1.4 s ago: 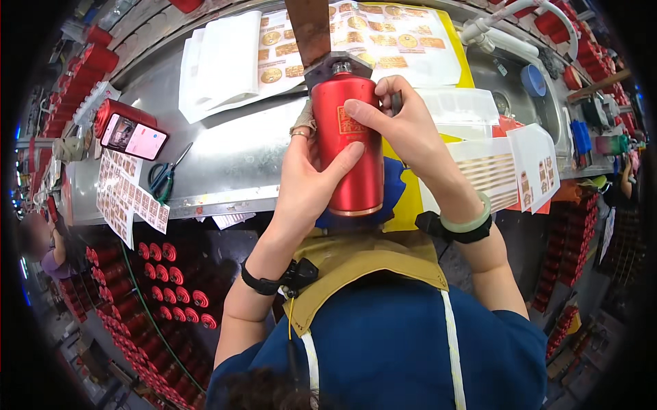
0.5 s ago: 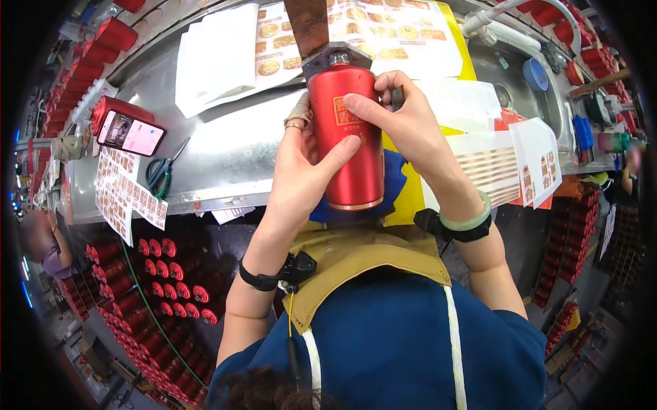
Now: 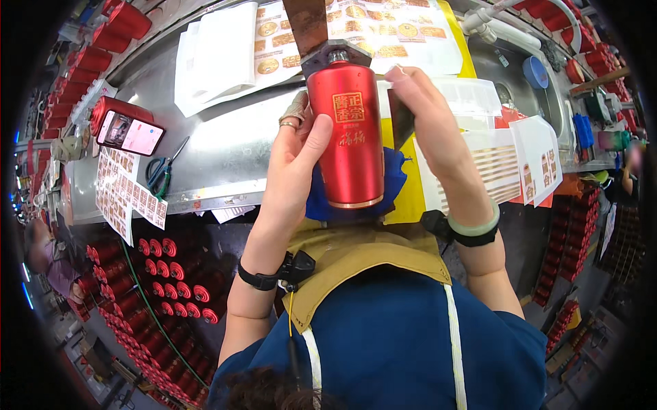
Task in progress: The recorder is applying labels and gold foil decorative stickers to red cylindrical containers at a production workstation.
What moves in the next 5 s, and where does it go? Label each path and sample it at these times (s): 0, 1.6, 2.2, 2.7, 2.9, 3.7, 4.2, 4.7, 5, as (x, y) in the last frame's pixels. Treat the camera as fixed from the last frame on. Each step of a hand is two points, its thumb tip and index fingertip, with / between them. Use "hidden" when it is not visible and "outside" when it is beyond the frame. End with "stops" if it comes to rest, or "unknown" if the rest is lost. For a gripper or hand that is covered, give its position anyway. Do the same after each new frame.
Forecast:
dark squeegee card: (400, 118) (373, 184) (414, 145) (398, 110) (397, 110) (398, 109) (399, 101) (378, 129) (315, 132)
left hand: (338, 121)/(321, 92) (326, 121)/(322, 96) (330, 111)/(317, 82) (339, 115)/(319, 85) (342, 120)/(319, 85) (342, 122)/(320, 90) (343, 117)/(319, 82) (337, 108)/(313, 73) (286, 89)/(310, 79)
right hand: (392, 77)/(379, 84) (375, 168)/(371, 149) (389, 95)/(379, 102) (357, 113)/(373, 110) (354, 112)/(370, 110) (355, 113)/(374, 110) (406, 94)/(406, 64) (395, 162)/(377, 146) (337, 131)/(325, 118)

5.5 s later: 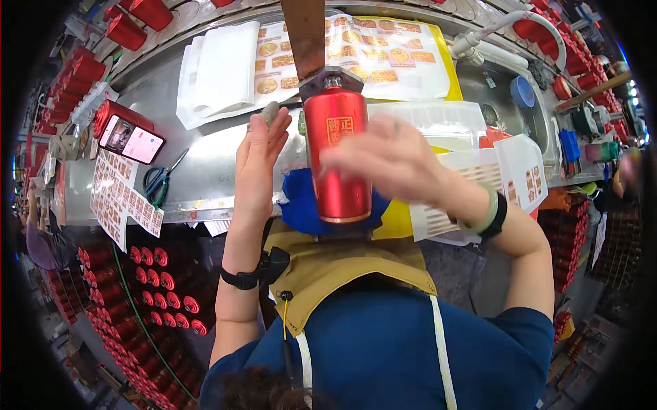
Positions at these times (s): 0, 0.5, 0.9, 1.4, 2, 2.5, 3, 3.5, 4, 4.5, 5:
red bottle with gold lettering: (340, 152) (340, 152) (339, 152) (341, 155) (209, 284) (186, 276) (157, 265) (167, 272) (176, 279) (184, 284) (184, 284)
dark squeegee card: (336, 108) (359, 71) (376, 47) (376, 197) (298, 231) (363, 192) (465, 122) hidden hidden hidden (549, 143)
red bottle: hidden hidden hidden (149, 21) (149, 21) (149, 21) (149, 21) (149, 21) outside (169, 25) (177, 148)
left hand: (249, 117)/(276, 111) (236, 129)/(269, 119) (286, 116)/(304, 102) (307, 90)/(327, 90) (154, 277)/(156, 260) (184, 285)/(181, 278) (154, 265)/(145, 259) outside outside (214, 15)/outside (197, 146)/(161, 126)
right hand: (347, 161)/(324, 156) (342, 99)/(326, 91) (391, 57)/(386, 43) (332, 224)/(371, 128) (288, 257)/(255, 205) (334, 204)/(323, 153) (427, 121)/(425, 80) outside outside outside (495, 167)/(523, 116)

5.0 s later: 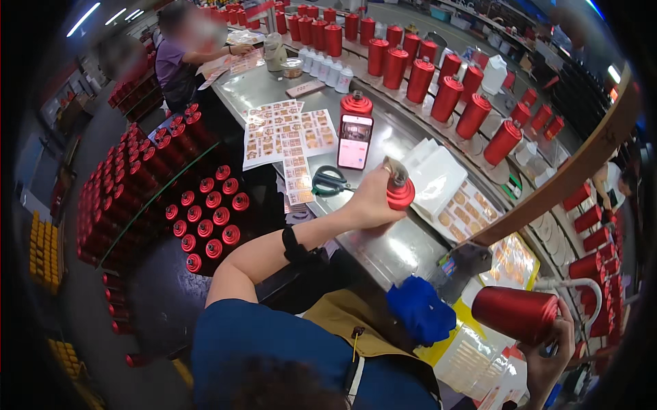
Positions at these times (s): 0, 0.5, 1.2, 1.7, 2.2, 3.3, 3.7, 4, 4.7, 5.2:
dark squeegee card: (549, 346) hidden hidden hidden hidden hidden (529, 309) (527, 314) (522, 332) (507, 321)
red bottle: (516, 314) (454, 331) (453, 310) (458, 291) stops
gold foil medallion sticker: hidden hidden hidden hidden (517, 277) (517, 277) (517, 277) (518, 280) (516, 310) (472, 306)
left hand: (404, 210)/(401, 175) (437, 274)/(442, 200) (465, 299)/(457, 271) (466, 276)/(457, 259) (451, 303)/(461, 267) (449, 304)/(455, 261) (451, 307)/(455, 263) (448, 303)/(461, 260) (424, 322)/(447, 275) (466, 292)/(476, 284)
right hand: (517, 347)/(547, 329) (471, 359)/(491, 352) (456, 314)/(490, 295) (471, 286)/(481, 273) (458, 295)/(477, 283) (530, 318)/(528, 314) (534, 290)/(525, 296) (516, 291)/(520, 300) (520, 301)/(513, 310) (487, 309)/(485, 305)

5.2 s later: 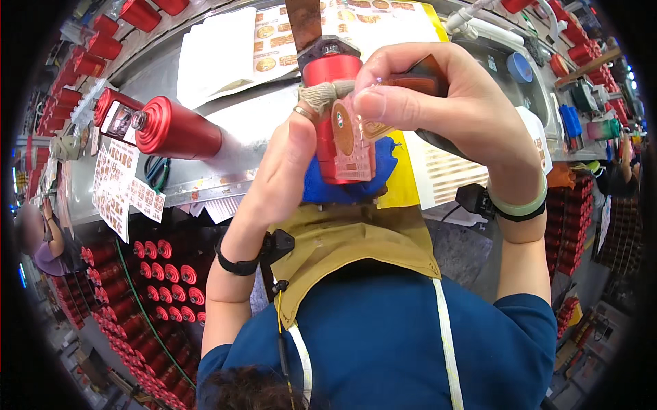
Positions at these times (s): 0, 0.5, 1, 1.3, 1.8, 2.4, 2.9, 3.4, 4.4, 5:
dark squeegee card: (431, 102) (410, 144) (404, 146) (404, 145) (401, 144) (401, 144) (402, 144) (402, 143) (418, 135) (378, 100)
gold foil medallion sticker: (349, 131) (350, 152) (350, 149) (349, 149) stops
left hand: (311, 126)/(342, 90) (308, 160)/(302, 143) (298, 148)/(306, 130) (313, 151)/(309, 133) (314, 152)/(309, 133) (313, 150)/(309, 133) (313, 150)/(309, 132) (314, 149)/(310, 134) (314, 150)/(307, 129) (286, 148)/(270, 122)
right hand: (366, 120)/(365, 111) (381, 149)/(381, 149) (378, 148)/(376, 149) (376, 146)/(373, 147) (374, 145)/(371, 147) (374, 144)/(371, 146) (373, 143)/(369, 145) (372, 144)/(373, 147) (393, 127)/(392, 118) (396, 104)/(376, 91)

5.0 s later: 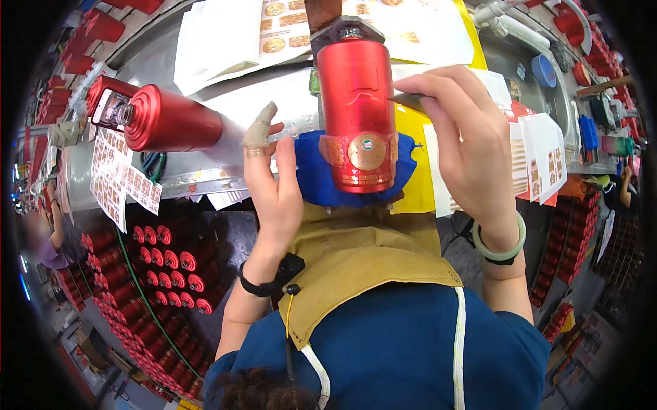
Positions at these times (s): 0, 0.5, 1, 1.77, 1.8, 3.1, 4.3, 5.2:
dark squeegee card: (409, 100) (419, 167) (424, 148) (427, 158) (426, 158) (428, 155) stops
gold foil medallion sticker: (365, 152) (382, 142) (351, 152) (358, 151) stops
left hand: (294, 143)/(276, 112) (370, 203)/(350, 157) (359, 180)/(324, 107) (354, 184)/(322, 110) (355, 186)/(322, 110) (347, 149)/(323, 115) (363, 154)/(333, 100) (363, 151)/(333, 96)
right hand: (429, 108)/(408, 90) (375, 183)/(402, 104) (381, 159)/(400, 116) (404, 148)/(413, 142) (405, 146)/(414, 141) (398, 146)/(418, 140) stops

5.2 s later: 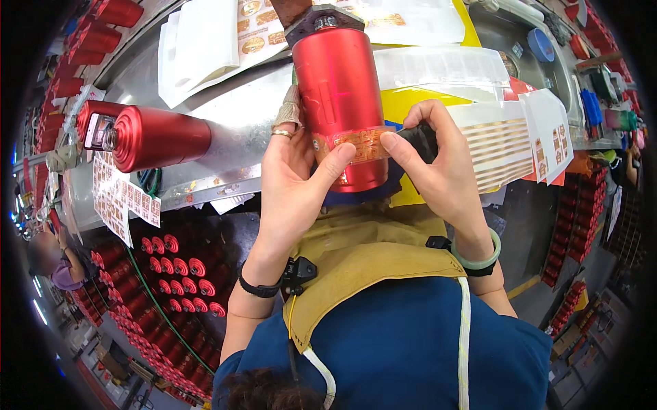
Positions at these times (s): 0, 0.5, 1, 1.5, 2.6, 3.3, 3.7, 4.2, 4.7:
dark squeegee card: (418, 142) (416, 142) (388, 154) (437, 103) (430, 101) (390, 141) (362, 169) (424, 109) (379, 108)
left hand: (350, 147)/(315, 91) (358, 145)/(311, 91) (353, 143)/(301, 86) (361, 174)/(297, 94) (346, 172)/(349, 135) (352, 171)/(311, 116) (354, 167)/(303, 109) (374, 186)/(304, 98) (329, 120)/(314, 85)
right hand: (386, 139)/(408, 129) (385, 142)/(408, 129) (399, 143)/(398, 123) (428, 98)/(426, 74) (439, 107)/(440, 88) (382, 168)/(370, 157) (380, 162)/(372, 145) (427, 101)/(426, 81) (406, 118)/(392, 101)

